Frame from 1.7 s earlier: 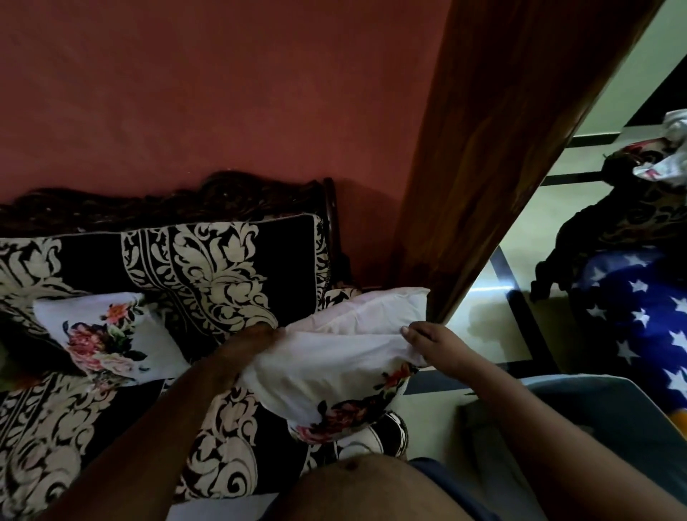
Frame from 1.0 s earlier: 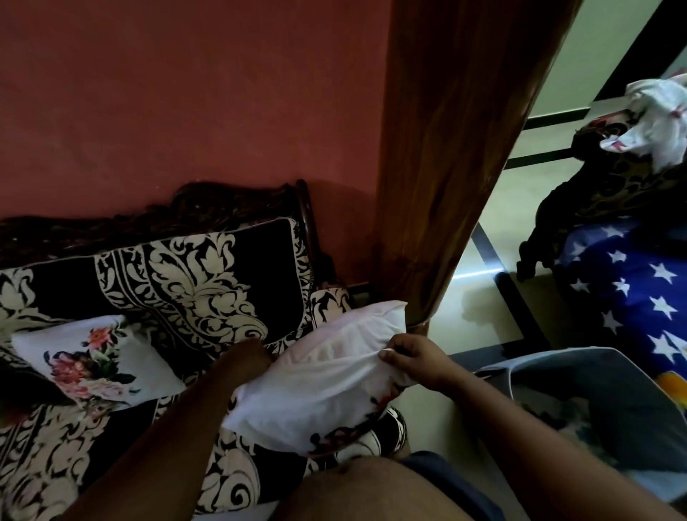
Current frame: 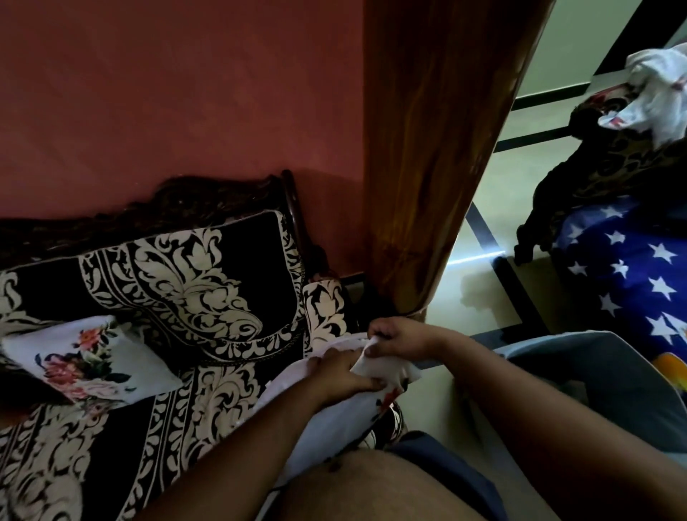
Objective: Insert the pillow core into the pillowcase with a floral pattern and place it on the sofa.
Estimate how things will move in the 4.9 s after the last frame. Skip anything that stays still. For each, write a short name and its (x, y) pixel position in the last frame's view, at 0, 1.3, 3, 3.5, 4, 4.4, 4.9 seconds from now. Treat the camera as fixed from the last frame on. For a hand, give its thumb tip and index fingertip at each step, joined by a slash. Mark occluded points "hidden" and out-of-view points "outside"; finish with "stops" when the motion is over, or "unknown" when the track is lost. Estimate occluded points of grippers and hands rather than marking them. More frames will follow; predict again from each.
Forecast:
white floral pillowcase: (327, 414) (340, 415) (324, 403) (314, 364) (324, 374) (322, 376) (326, 379)
left hand: (382, 385)/(378, 351) (325, 386)/(319, 377) unknown
right hand: (364, 353)/(372, 347) (343, 385)/(349, 377) (278, 409)/(286, 404) (313, 393)/(315, 382) (385, 394)/(386, 386) (341, 378)/(358, 375) (355, 383)/(369, 376)

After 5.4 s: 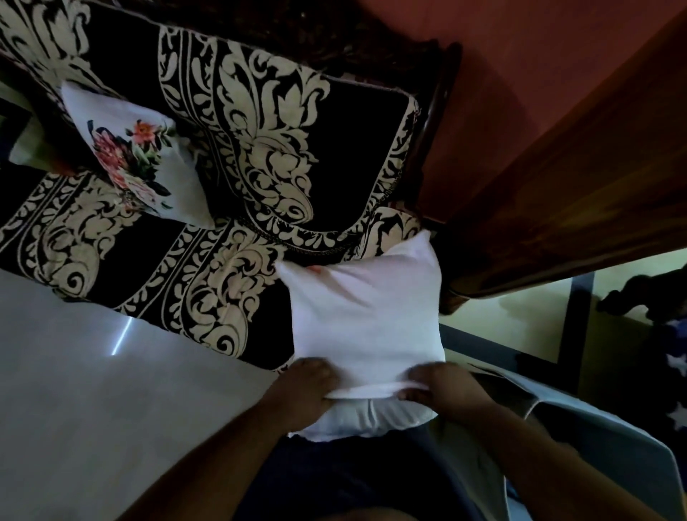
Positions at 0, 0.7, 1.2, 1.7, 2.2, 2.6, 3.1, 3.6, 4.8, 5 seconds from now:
white floral pillowcase: (363, 338) (375, 336) (370, 332) (372, 336) (358, 254) (364, 294) (374, 288) (371, 288) (377, 284) (376, 279)
left hand: (329, 405)/(328, 394) (347, 356)/(319, 367) (362, 319)/(312, 295) (331, 308)/(297, 300) (269, 244)/(277, 224) (314, 274)/(321, 291) (348, 285)/(311, 281) (363, 283)/(343, 250) (388, 269)/(368, 233) (389, 247)/(374, 215)
right hand: (398, 396)/(404, 381) (418, 361)/(420, 366) (320, 242)/(325, 241) (420, 297)/(461, 286) (422, 322)/(439, 269) (441, 330)/(416, 294) (361, 301)/(395, 268) (373, 286)/(392, 260) (385, 246)/(413, 228) (387, 224)/(408, 210)

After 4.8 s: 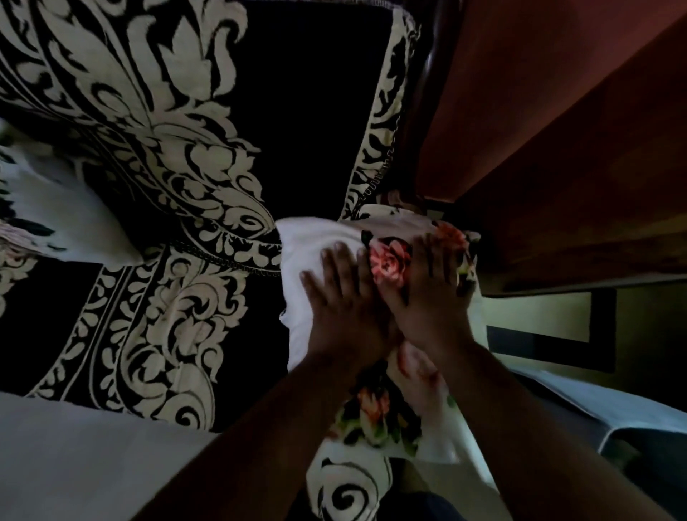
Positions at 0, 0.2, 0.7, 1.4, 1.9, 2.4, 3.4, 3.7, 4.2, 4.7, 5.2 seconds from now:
white floral pillowcase: (381, 333) (377, 322) (381, 357) (377, 351) (382, 314) (380, 369) (380, 310) (377, 348) (373, 351) (395, 358) (399, 372)
left hand: (395, 308)/(355, 254) (391, 274)/(358, 222) (382, 369)/(342, 318) (361, 320)/(328, 280) (368, 256)/(339, 222) (367, 372)/(333, 332) (366, 261)/(336, 225) (359, 315)/(315, 264) (303, 467)/(283, 443) outside/(319, 439) (342, 354)/(328, 351)
right hand: (385, 273)/(422, 235) (382, 235)/(408, 206) (395, 355)/(429, 309) (377, 317)/(406, 270) (386, 257)/(415, 224) (385, 373)/(415, 324) (377, 258)/(409, 222) (379, 305)/(415, 248) (459, 475)/(490, 443) (492, 472)/(511, 465) (472, 333)/(479, 315)

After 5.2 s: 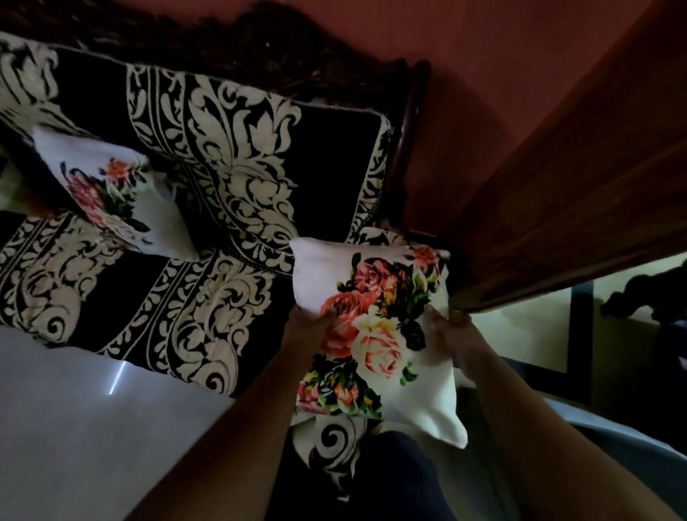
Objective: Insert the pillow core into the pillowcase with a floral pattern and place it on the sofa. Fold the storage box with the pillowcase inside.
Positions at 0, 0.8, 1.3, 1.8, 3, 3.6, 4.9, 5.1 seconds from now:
white floral pillowcase: (374, 331) (274, 231) (281, 227) (280, 241) (280, 241) (280, 241) hidden hidden
light blue fabric storage box: (606, 462) (606, 462) (606, 462) (606, 462) (606, 462) (606, 462) (606, 462) outside
left hand: (337, 311)/(329, 314) (232, 230)/(221, 219) (240, 231)/(233, 219) (144, 286)/(150, 278) outside outside (601, 431)/(562, 414) (580, 408)/(549, 415)
right hand: (419, 304)/(433, 303) (301, 245)/(336, 239) (302, 244)/(338, 247) (254, 277)/(305, 267) outside outside (684, 491)/(661, 479) (636, 467)/(629, 461)

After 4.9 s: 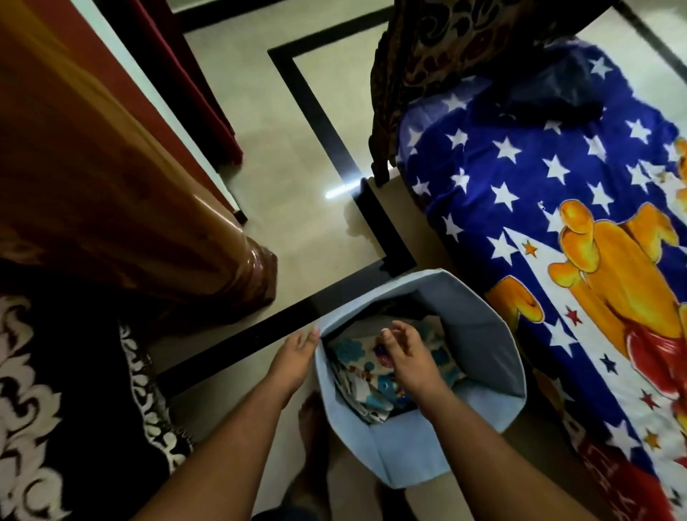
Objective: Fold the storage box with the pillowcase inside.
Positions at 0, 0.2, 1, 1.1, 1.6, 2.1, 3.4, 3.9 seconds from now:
light blue fabric storage box: (419, 371) (416, 369) (413, 357) (415, 349) (419, 351) (471, 408) (410, 343) (372, 229)
left hand: (318, 326)/(304, 331) (318, 310)/(319, 331) (323, 307)/(325, 306) (324, 311)/(323, 306) (330, 274)/(324, 256) (439, 363)/(447, 343) (369, 409)/(355, 387) (316, 285)/(304, 264)
right hand: (383, 330)/(390, 322) (376, 326)/(385, 319) (365, 296)/(374, 290) (365, 291)/(374, 285) (430, 253)/(410, 261) (641, 343)/(547, 330) (441, 391)/(448, 388) (398, 263)/(403, 273)

